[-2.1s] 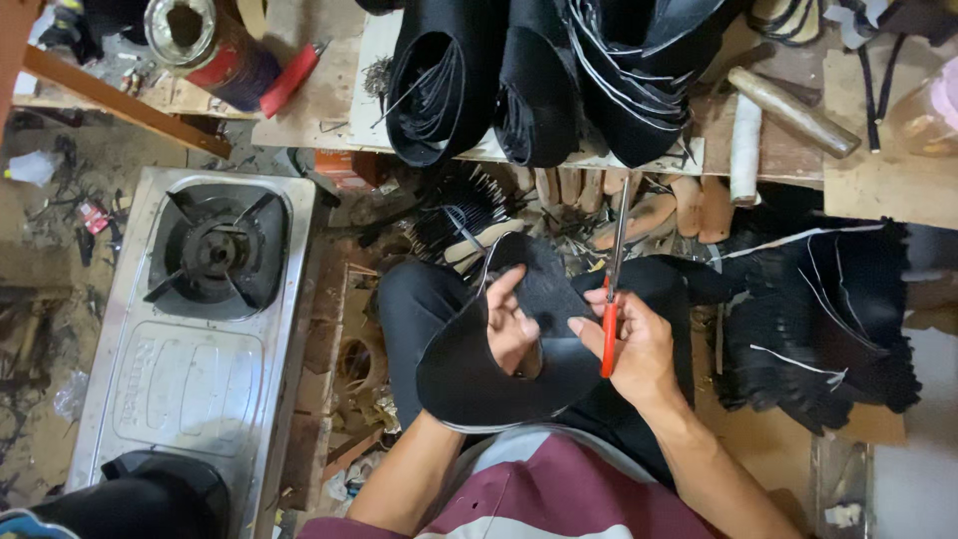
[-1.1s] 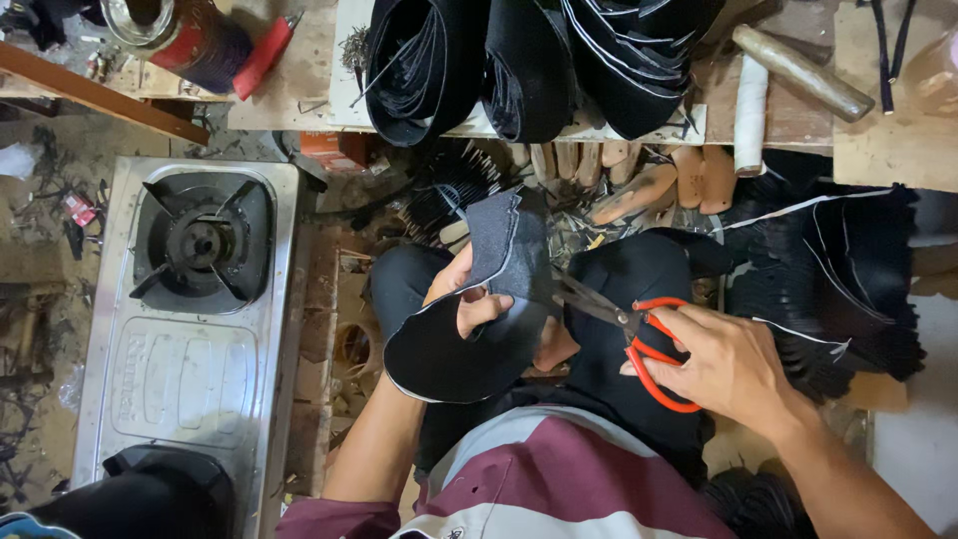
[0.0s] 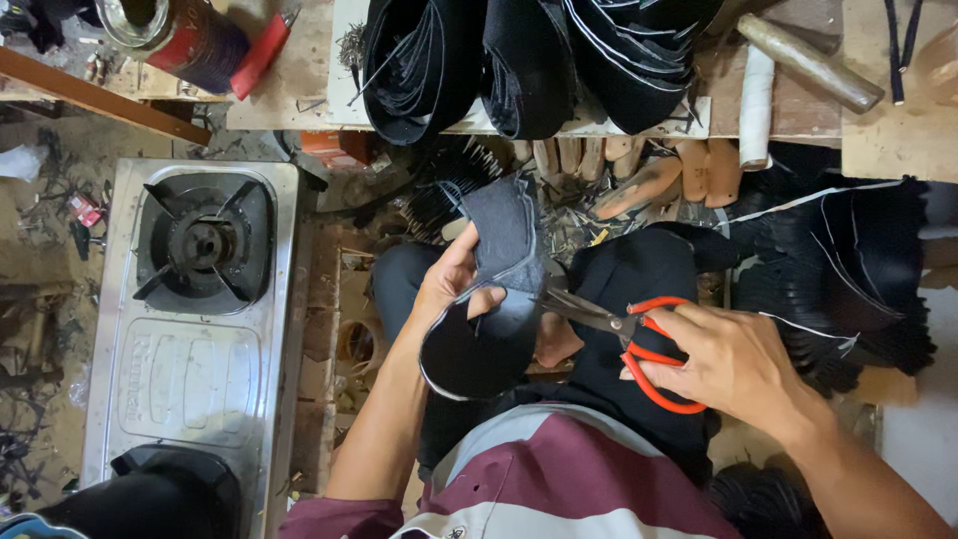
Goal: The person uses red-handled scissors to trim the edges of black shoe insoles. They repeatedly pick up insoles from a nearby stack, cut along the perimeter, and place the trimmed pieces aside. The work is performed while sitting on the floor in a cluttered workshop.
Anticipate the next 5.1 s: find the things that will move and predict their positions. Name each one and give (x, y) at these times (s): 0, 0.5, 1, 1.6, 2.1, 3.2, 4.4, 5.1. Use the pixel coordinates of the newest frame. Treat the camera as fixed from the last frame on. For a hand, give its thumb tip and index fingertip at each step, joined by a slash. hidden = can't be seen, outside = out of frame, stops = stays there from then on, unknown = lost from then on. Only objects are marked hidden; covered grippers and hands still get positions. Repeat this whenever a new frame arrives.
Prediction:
red-handled scissors: (629, 328) (636, 332) (639, 331) (601, 330) (589, 324) (612, 293) (620, 339) (618, 334)
black leather shoe piece: (488, 296) (468, 280) (470, 295) (513, 285) (532, 274) (516, 328) (534, 365) (534, 346)
left hand: (500, 296)/(492, 216) (492, 306)/(498, 222) (490, 311)/(519, 231) (513, 283)/(468, 215) (525, 298)/(484, 229) (545, 306)/(529, 257) (532, 309)/(513, 266) (527, 310)/(514, 268)
right hand: (634, 369)/(642, 310) (650, 372)/(661, 311) (660, 369)/(667, 311) (596, 364)/(621, 320) (592, 352)/(600, 309) (593, 332)/(589, 333) (618, 366)/(633, 322) (621, 366)/(624, 331)

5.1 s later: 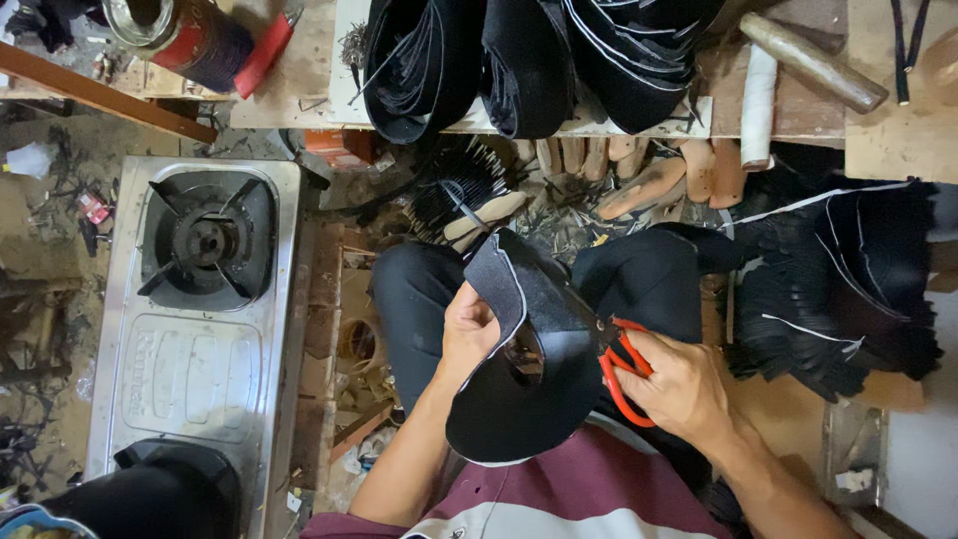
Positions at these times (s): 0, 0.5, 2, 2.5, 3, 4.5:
red-handled scissors: (608, 335) (600, 333) (634, 310) (643, 309) (658, 293) (620, 325)
black leather shoe piece: (524, 347) (510, 349) (504, 306) (492, 287) (467, 284) (505, 310)
left hand: (517, 310)/(505, 268) (524, 311)/(518, 287) (515, 319)/(520, 275) (512, 323)/(519, 251) (510, 311)/(503, 239) (536, 306)/(509, 228)
right hand: (610, 368)/(614, 333) (593, 360)/(603, 326) (634, 351)/(661, 296) (654, 343)/(674, 292) (656, 326)/(673, 298) (600, 358)/(618, 325)

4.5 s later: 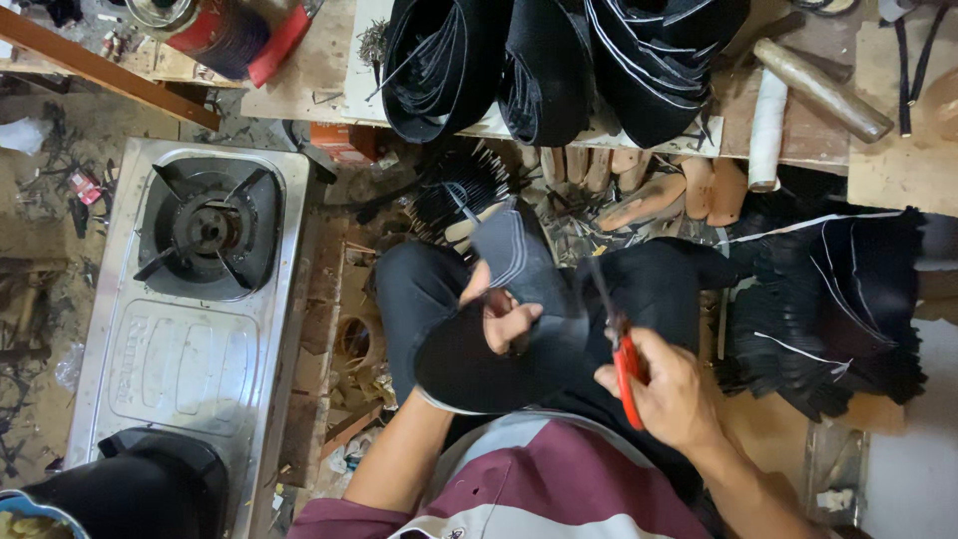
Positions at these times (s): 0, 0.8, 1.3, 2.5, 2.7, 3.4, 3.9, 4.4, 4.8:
red-handled scissors: (618, 338) (614, 353) (610, 352) (619, 316) (615, 316) (600, 381) (611, 360) (606, 348) (601, 342)
black leather shoe piece: (506, 317) (525, 292) (537, 312) (453, 322) (463, 316) (527, 314) (493, 364) (504, 370) (496, 360)
left hand: (537, 315)/(514, 237) (523, 308)/(496, 227) (540, 325)/(517, 236) (545, 308)/(538, 264) (556, 312)/(547, 266) (527, 287)/(523, 250) (528, 307)/(511, 261) (545, 321)/(529, 272) (543, 318)/(526, 264)
right hand: (598, 371)/(616, 339) (603, 387)/(635, 347) (608, 383)/(630, 340) (607, 344)/(597, 342) (606, 341)/(592, 347) (592, 404)/(608, 381) (600, 394)/(626, 363) (605, 377)/(621, 347) (595, 374)/(613, 338)

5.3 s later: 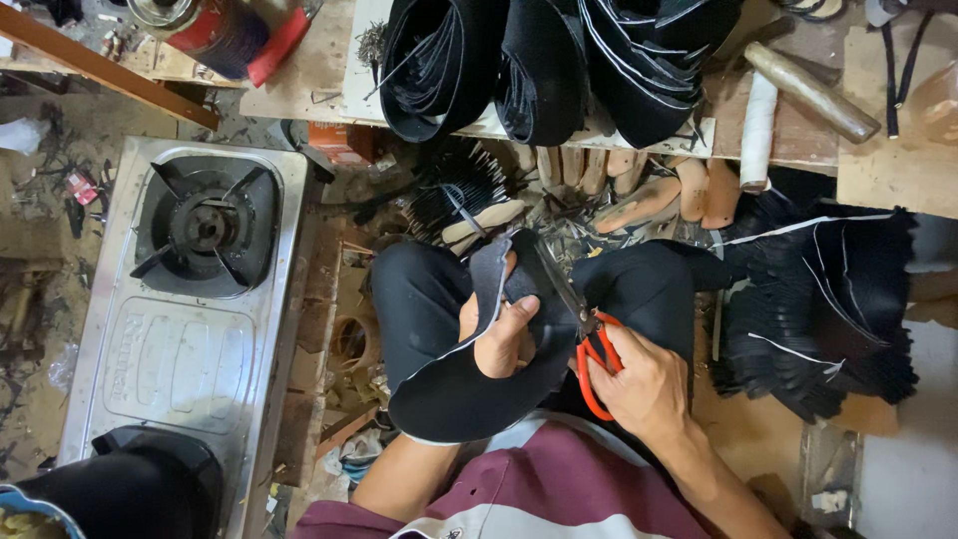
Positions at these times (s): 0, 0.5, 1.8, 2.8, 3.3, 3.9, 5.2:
red-handled scissors: (585, 326) (607, 327) (720, 294) (625, 353) (610, 350) (606, 353) (612, 372)
black leather shoe piece: (485, 347) (477, 320) (561, 357) (485, 278) (477, 277) (472, 280) (486, 295)
left hand: (531, 302)/(511, 260) (521, 297)/(508, 248) (475, 284)/(518, 281) (510, 287)/(490, 253) (516, 291)/(505, 288) (514, 297)/(503, 293) (527, 323)/(526, 320)
right hand: (580, 354)/(595, 321) (595, 344)/(600, 332) (695, 354)/(681, 318) (607, 383)/(622, 361) (589, 394)/(616, 345) (584, 393)/(611, 347) (600, 403)/(618, 375)

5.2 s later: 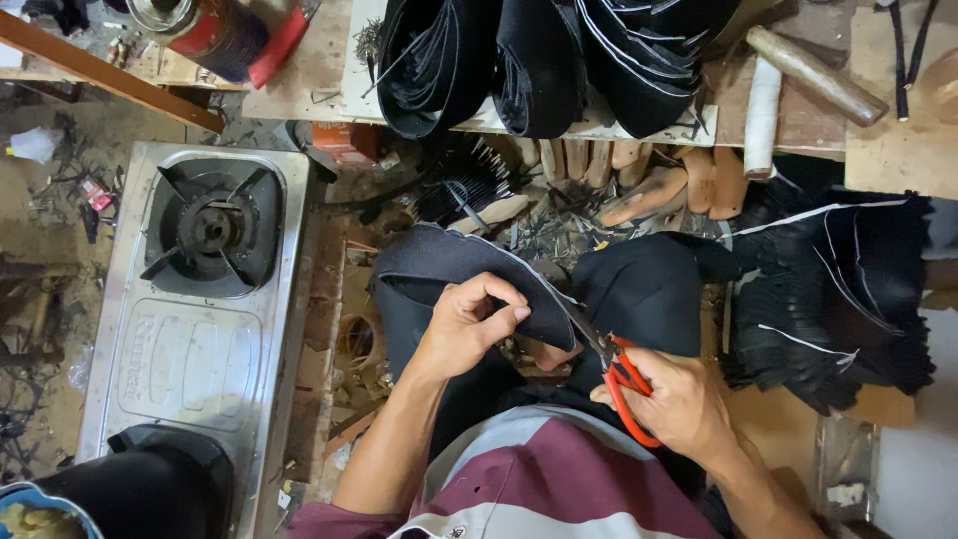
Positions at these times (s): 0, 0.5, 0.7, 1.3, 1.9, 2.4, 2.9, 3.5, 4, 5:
red-handled scissors: (609, 359) (611, 359) (612, 356) (673, 358) (751, 304) (641, 433) (804, 394) (712, 329) (678, 367) (682, 367)
black leather shoe piece: (482, 284) (489, 288) (492, 287) (575, 334) (611, 352) (619, 314) (740, 361) (713, 324) stops
left hand: (523, 312)/(521, 309) (528, 331)/(536, 329) (529, 334)/(538, 332) (511, 348)/(530, 300) (558, 311)/(582, 330) (597, 340)/(605, 325) (646, 355)/(655, 338) (673, 332)/(681, 326) (673, 334)/(682, 331) (668, 319)/(677, 317)
right hand: (597, 390)/(615, 362) (601, 391)/(617, 364) (601, 383)/(620, 368) (635, 375)/(647, 346) (710, 347)/(719, 323) (626, 448)/(647, 421) (759, 397)/(781, 388) (706, 319)/(711, 312) (668, 368)/(668, 359) (675, 347)/(677, 338)

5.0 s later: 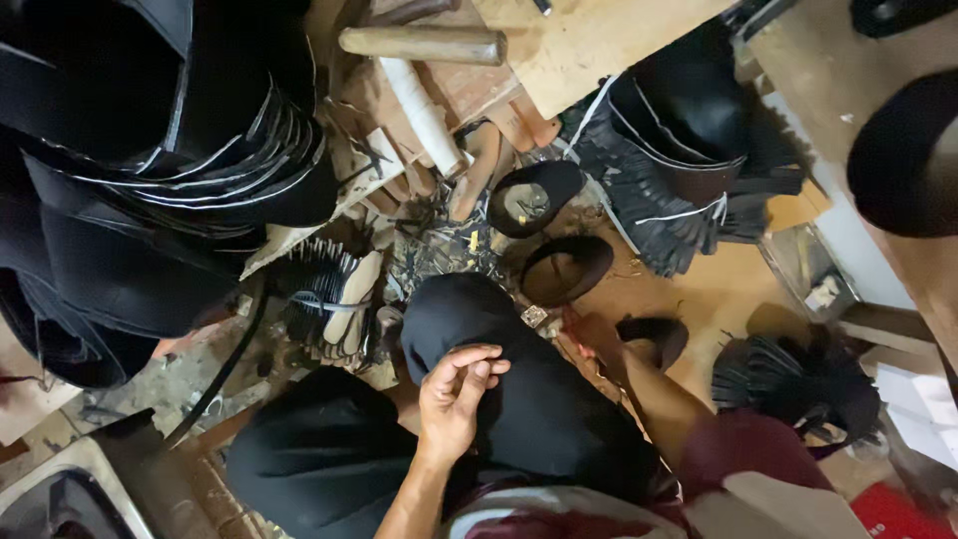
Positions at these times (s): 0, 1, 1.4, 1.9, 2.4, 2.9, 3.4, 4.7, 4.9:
red-handled scissors: (578, 341) (624, 378) (643, 432) (619, 392) (586, 338) (405, 358) (434, 387) (414, 458) (412, 455)
black leather shoe piece: hidden hidden hidden hidden outside (375, 502) (309, 530) (308, 475) (275, 481)
left hand: (484, 364)/(493, 353) (493, 386)/(500, 374) (497, 417)/(503, 403) (168, 412)/(132, 396) (94, 407)/(108, 393) (323, 420)/(328, 402) (320, 498)/(296, 444) (313, 490)/(251, 417) (300, 507)/(270, 423)
right hand: (557, 328)/(556, 314) (611, 377)/(612, 362) (628, 415)/(630, 398) (605, 395)/(613, 375) (555, 335)/(565, 306) (412, 414)/(408, 371) (439, 431)/(438, 391) (450, 492)/(415, 437) (452, 484)/(415, 430)

